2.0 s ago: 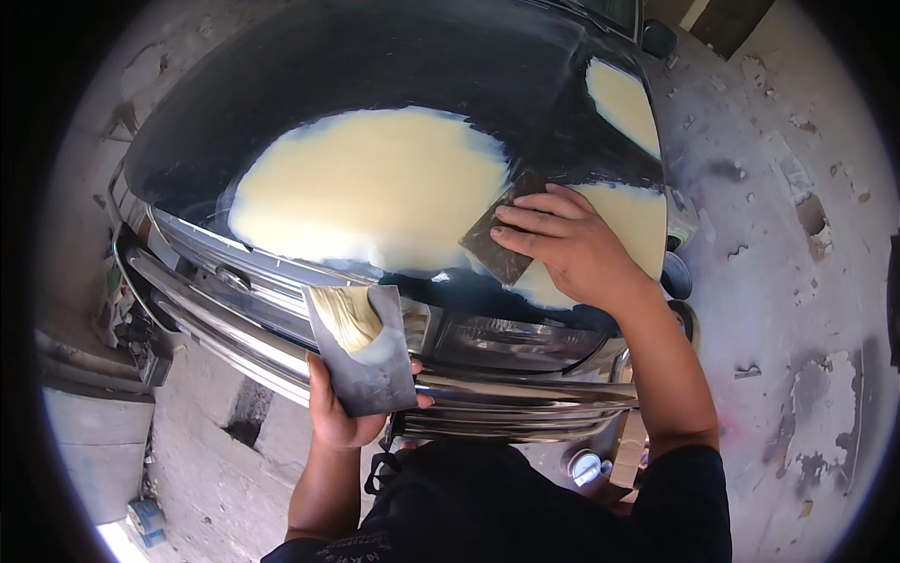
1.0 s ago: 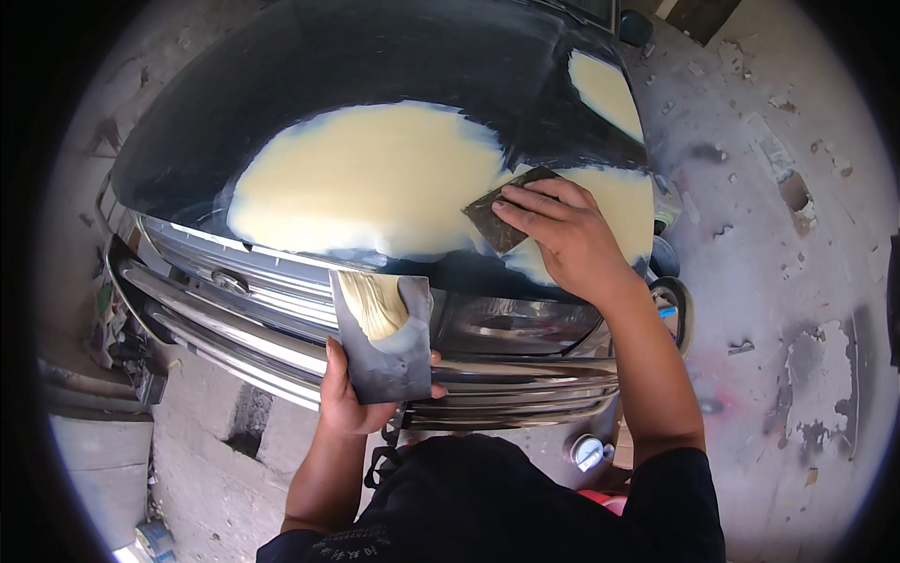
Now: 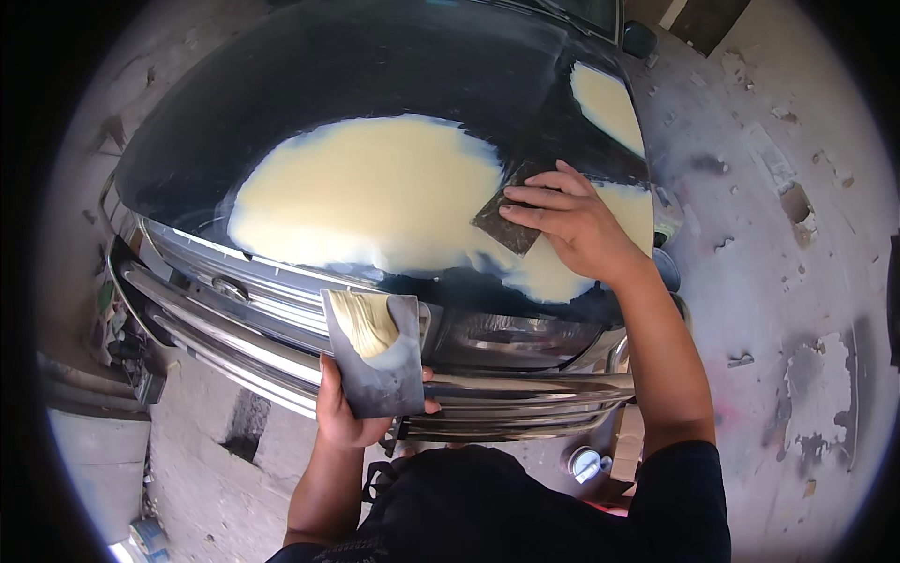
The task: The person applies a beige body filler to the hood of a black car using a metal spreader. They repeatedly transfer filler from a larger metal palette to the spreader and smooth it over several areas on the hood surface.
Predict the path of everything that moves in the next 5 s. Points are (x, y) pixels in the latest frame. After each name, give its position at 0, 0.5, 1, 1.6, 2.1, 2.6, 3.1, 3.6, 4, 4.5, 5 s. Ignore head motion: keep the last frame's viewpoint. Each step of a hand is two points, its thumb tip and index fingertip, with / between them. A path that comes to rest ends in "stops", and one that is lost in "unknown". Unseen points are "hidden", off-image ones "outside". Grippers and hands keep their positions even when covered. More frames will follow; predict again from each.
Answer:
silver metal filler palette: (375, 353) (373, 353) (371, 353) (369, 353) (367, 351) (369, 353) (392, 356) (454, 404) (388, 384) (368, 382) (400, 396)
dark metal spreader: (517, 213) (528, 257) (513, 223) (516, 232) (517, 231) (528, 239) (567, 300) (522, 402) (595, 235) (509, 274) (492, 331)
right hand: (551, 222)/(509, 212) (559, 279)/(516, 271) (539, 238)/(506, 232) (540, 248)/(507, 238) (543, 248)/(509, 235) (554, 259)/(519, 244) (581, 332)/(556, 306) (554, 419)/(515, 390) (607, 267)/(601, 233) (508, 312)/(501, 262) (498, 355)/(494, 309)

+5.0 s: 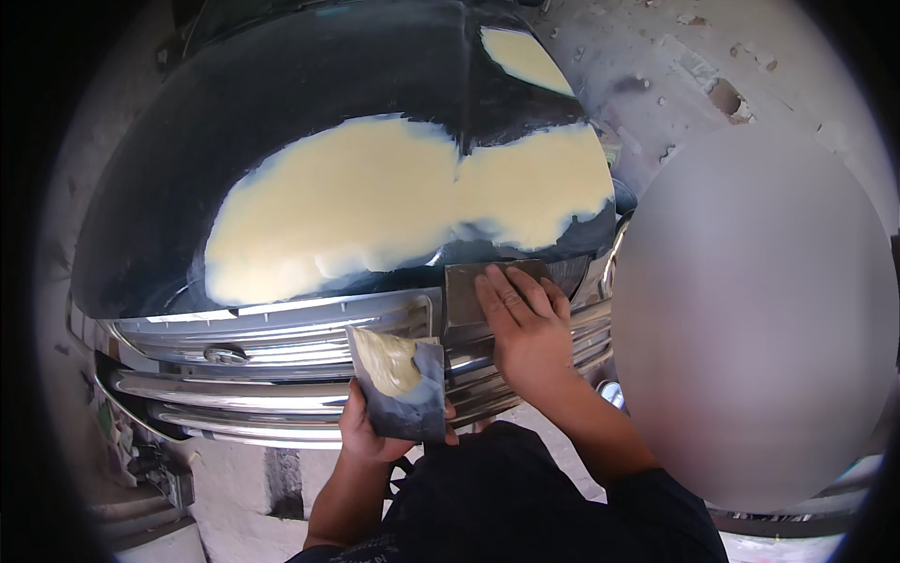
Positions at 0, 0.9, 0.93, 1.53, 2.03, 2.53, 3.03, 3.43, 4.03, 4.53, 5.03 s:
silver metal filler palette: (438, 384) (513, 381) (522, 380) (496, 310) (464, 319) (469, 325) (440, 322) (421, 321) (455, 305) (391, 295) (418, 312)
dark metal spreader: (498, 293) (628, 352) (635, 372) (565, 306) (548, 153) (512, 147) (532, 207) (542, 254) (584, 309) (557, 165) (508, 150)
right hand: (511, 313)/(494, 271) (621, 368)/(609, 326) (628, 378)/(615, 340) (580, 330)/(559, 315) (579, 165)/(554, 144) (537, 157)/(511, 143) (559, 229)/(526, 199) (556, 282)/(531, 249) (579, 344)/(577, 291) (581, 189)/(555, 155) (539, 162)/(507, 143)

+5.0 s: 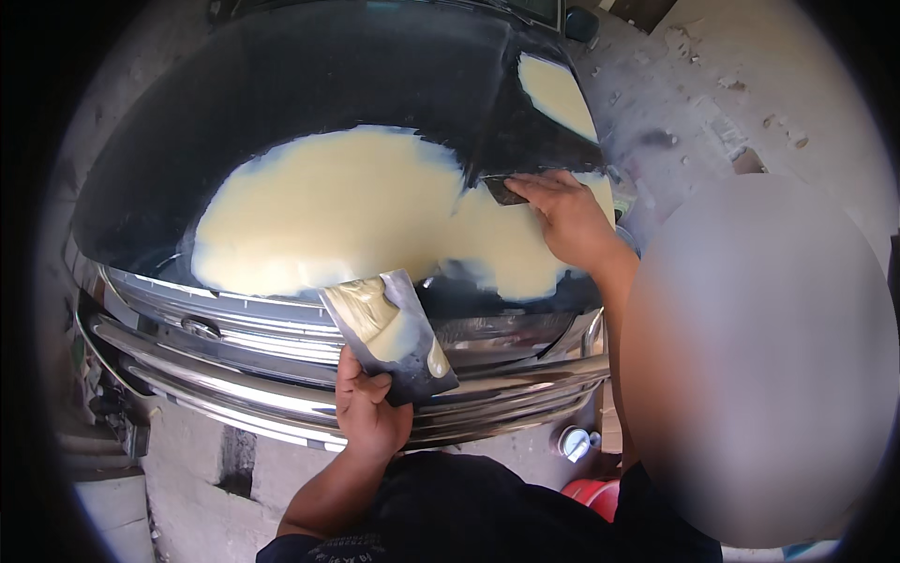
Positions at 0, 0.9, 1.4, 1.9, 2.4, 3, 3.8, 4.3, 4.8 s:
silver metal filler palette: (390, 338) (383, 332) (451, 325) (546, 334) (565, 370) (562, 336) (426, 327) stops
dark metal spreader: (516, 189) (519, 323) (540, 385) (566, 390) (687, 367) (653, 344) (574, 182) (547, 177) (561, 228)
left hand: (380, 383)/(370, 321) (375, 379)/(367, 314) (442, 384)/(431, 300) (542, 394)/(521, 305) (544, 386)/(548, 349) (544, 368)/(542, 316) (417, 369)/(397, 313) stops
right hand: (545, 207)/(517, 181) (527, 355)/(507, 323) (544, 405)/(540, 367) (579, 386)/(589, 358) (690, 382)/(706, 365) (655, 350)/(664, 336) (600, 197)/(577, 177) (574, 189)/(546, 172) (584, 248)/(556, 222)

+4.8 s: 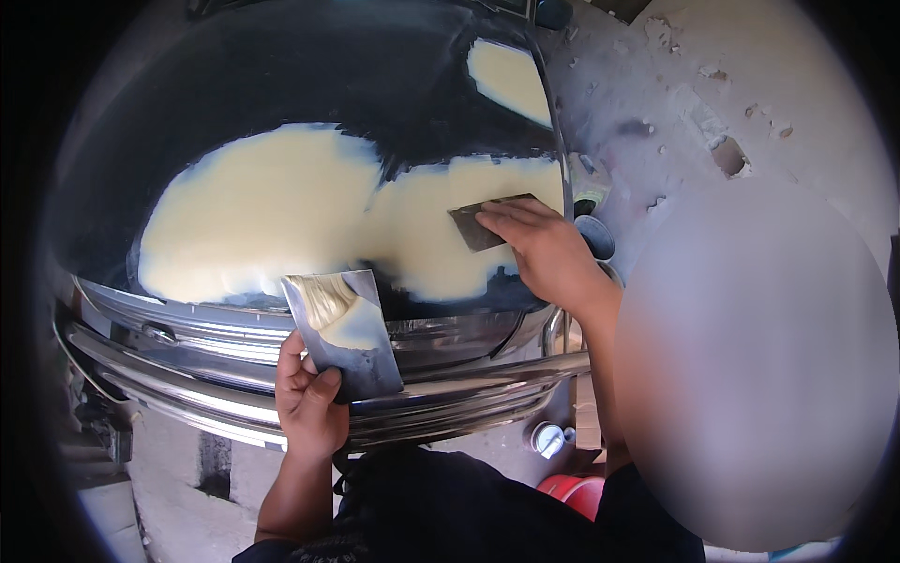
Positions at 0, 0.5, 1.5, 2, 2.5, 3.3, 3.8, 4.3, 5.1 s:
silver metal filler palette: (345, 335) (340, 335) (336, 310) (328, 331) (324, 330) (361, 344) (335, 327) (333, 332) (474, 334)
dark metal spreader: (495, 221) (509, 283) (458, 337) (480, 150) (475, 237) (488, 353) (540, 293) (512, 320) (606, 377)
left hand: (332, 376)/(311, 322) (329, 376)/(310, 320) (325, 369)/(298, 293) (322, 371)/(307, 316) (317, 374)/(299, 320) (352, 386)/(337, 331) (331, 389)/(302, 314) (323, 379)/(307, 314) (476, 394)/(422, 326)
right hand: (523, 242)/(488, 214) (520, 310)/(499, 278) (497, 354)/(462, 317) (506, 168)/(484, 146) (494, 265)/(465, 230) (498, 382)/(487, 344) (554, 327)/(550, 286) (515, 347)/(507, 312) (612, 378)/(615, 347)

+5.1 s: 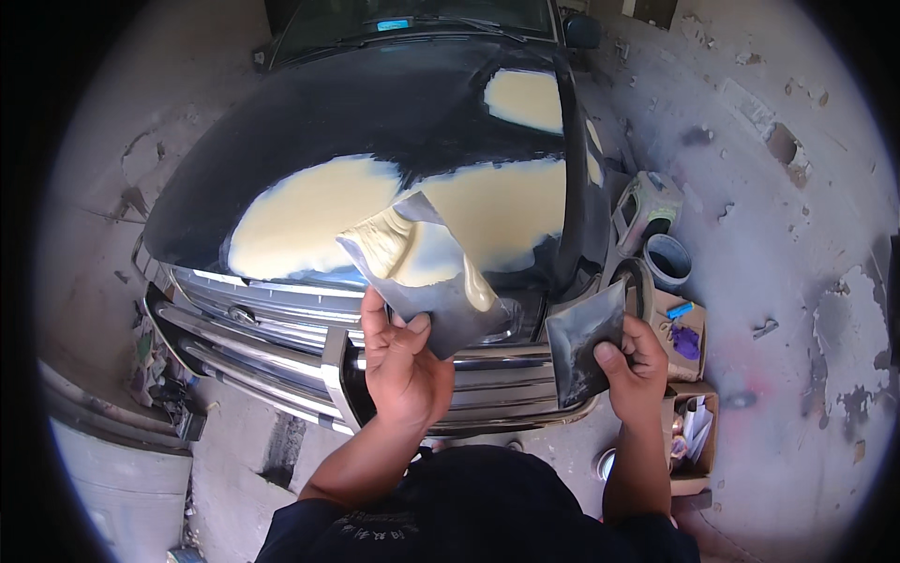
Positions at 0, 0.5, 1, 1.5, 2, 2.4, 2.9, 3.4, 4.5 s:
silver metal filler palette: (422, 276) (537, 338) (508, 338) (490, 280) (421, 269) (434, 315) (439, 313) (441, 315) (427, 306)
dark metal spreader: (586, 345) (584, 345) (555, 312) (556, 274) (556, 204) (520, 159) (512, 175) (508, 175) (539, 277)
left hand: (419, 323)/(386, 270) (528, 373)/(548, 327) (487, 344)/(497, 309) (477, 311)/(470, 267) (418, 308)/(396, 266) (425, 342)/(413, 301) (426, 344)/(417, 301) (428, 344)/(421, 301) (416, 334)/(408, 296)
right hand: (591, 345)/(598, 314) (594, 341)/(597, 315) (587, 341)/(575, 327) (571, 286)/(555, 267) (591, 220)/(561, 195) (547, 161)/(523, 153) (540, 175)/(512, 168) (533, 180)/(506, 170) (552, 299)/(527, 272)

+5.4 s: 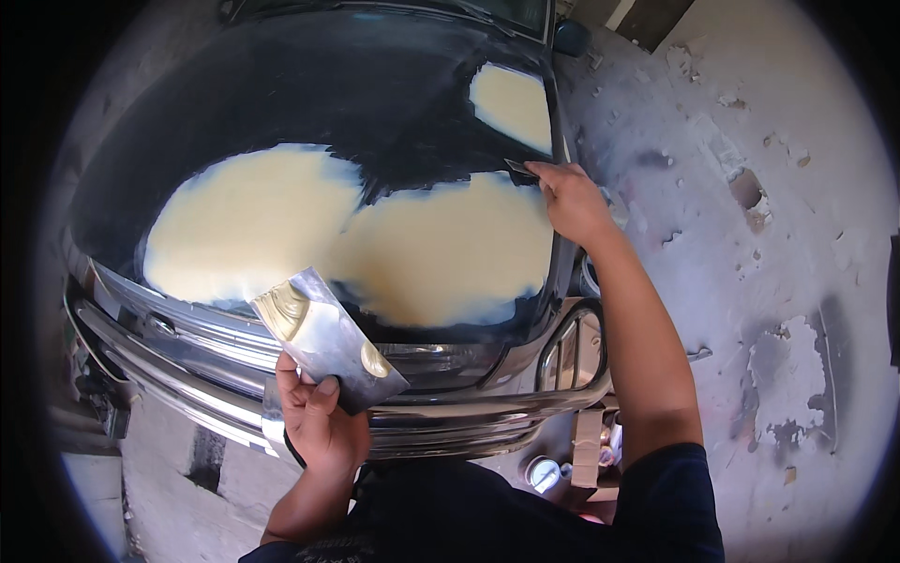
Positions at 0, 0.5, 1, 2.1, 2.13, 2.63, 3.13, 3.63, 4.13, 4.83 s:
silver metal filler palette: (325, 339) (320, 343) (336, 348) (326, 350) (328, 348) (362, 352) (452, 349) (524, 370) (565, 414) (533, 368)
dark metal spreader: (526, 169) (483, 218) (495, 317) (511, 238) (511, 249) (516, 348) (532, 414) (552, 413) (634, 405) (625, 362)
left hand: (330, 385)/(302, 333) (322, 391)/(291, 337) (334, 396)/(309, 342) (325, 394)/(301, 341) (326, 393)/(302, 341) (353, 397)/(332, 342) (452, 402)/(427, 337) (529, 441)/(515, 367) (535, 434)/(568, 406) (517, 400)/(515, 355)
right hand: (549, 187)/(531, 167) (504, 237)/(482, 210) (501, 342)/(483, 312) (536, 260)/(513, 232) (533, 276)/(511, 246) (522, 374)/(508, 342) (530, 425)/(539, 388) (565, 416)/(579, 382) (650, 410)/(661, 374) (630, 378)/(641, 359)

